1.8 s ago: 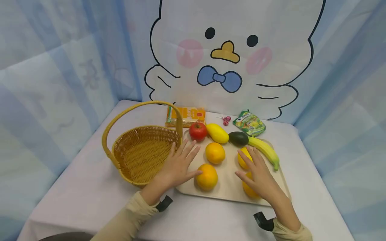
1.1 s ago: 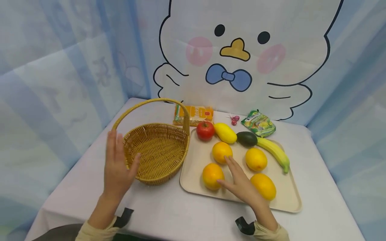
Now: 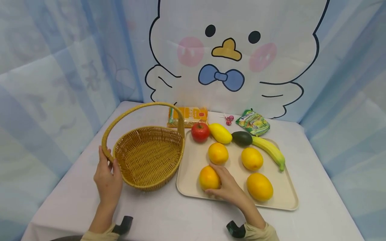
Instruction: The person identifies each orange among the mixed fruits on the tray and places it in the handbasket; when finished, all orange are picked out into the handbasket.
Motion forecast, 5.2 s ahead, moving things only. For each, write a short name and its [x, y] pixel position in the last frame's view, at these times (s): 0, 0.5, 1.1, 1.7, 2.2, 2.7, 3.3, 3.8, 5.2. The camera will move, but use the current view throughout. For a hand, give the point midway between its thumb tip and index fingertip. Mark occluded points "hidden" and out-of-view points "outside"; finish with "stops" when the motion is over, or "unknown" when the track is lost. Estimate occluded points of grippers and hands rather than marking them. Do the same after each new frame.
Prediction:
orange: [210, 178] [207, 167] [185, 150] [163, 142] [150, 139] [141, 137] [138, 139] [137, 144] [138, 149]
right hand: [208, 176] [205, 164] [185, 148] [163, 140] [150, 135] [142, 134] [139, 137] [137, 140] [138, 147]

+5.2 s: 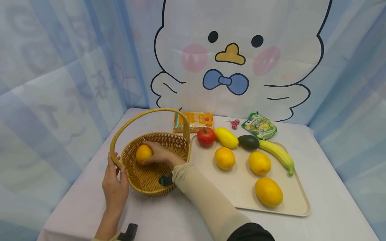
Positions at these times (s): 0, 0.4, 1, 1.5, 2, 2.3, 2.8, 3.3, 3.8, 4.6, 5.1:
right hand: [145, 152] [145, 152] [144, 149] [143, 146] [143, 143] [144, 142] [146, 142] [153, 140] [160, 143] [192, 134] [220, 130]

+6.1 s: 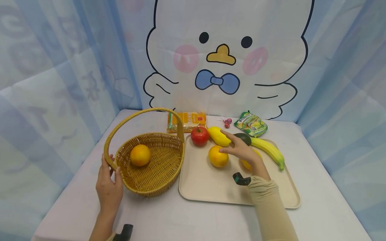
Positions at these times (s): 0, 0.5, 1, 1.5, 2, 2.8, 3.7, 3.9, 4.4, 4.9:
orange: [218, 157] [218, 157] [218, 157] [218, 157] [218, 157] [218, 157] [218, 154] [219, 153] [218, 149] [217, 147]
right hand: [221, 140] [219, 144] [216, 148] [215, 150] [214, 151] [214, 151] [215, 149] [216, 148] [215, 144] [213, 143]

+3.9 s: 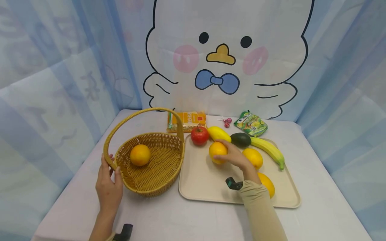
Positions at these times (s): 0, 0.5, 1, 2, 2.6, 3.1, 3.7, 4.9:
orange: [218, 153] [218, 149] [216, 147] [207, 144] [197, 144] [190, 145] [183, 145] [170, 145]
right hand: [215, 148] [214, 144] [213, 142] [204, 140] [194, 140] [186, 140] [180, 141] [167, 141]

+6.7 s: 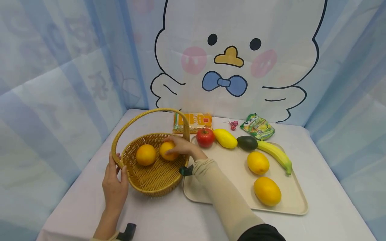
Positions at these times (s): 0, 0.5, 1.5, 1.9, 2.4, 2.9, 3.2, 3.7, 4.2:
right hand: [166, 146] [166, 146] [169, 140] [173, 138] [179, 137] [189, 135] [199, 131] [219, 127] [245, 131]

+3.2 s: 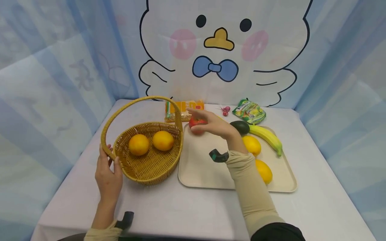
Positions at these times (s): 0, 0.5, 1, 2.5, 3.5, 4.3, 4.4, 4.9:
orange: [252, 146] [252, 146] [252, 146] [250, 147] [252, 141] [247, 136] [247, 136] [240, 134]
right hand: [191, 119] [210, 114] [237, 117] [247, 142] [248, 136] [244, 131] [243, 131] [238, 130]

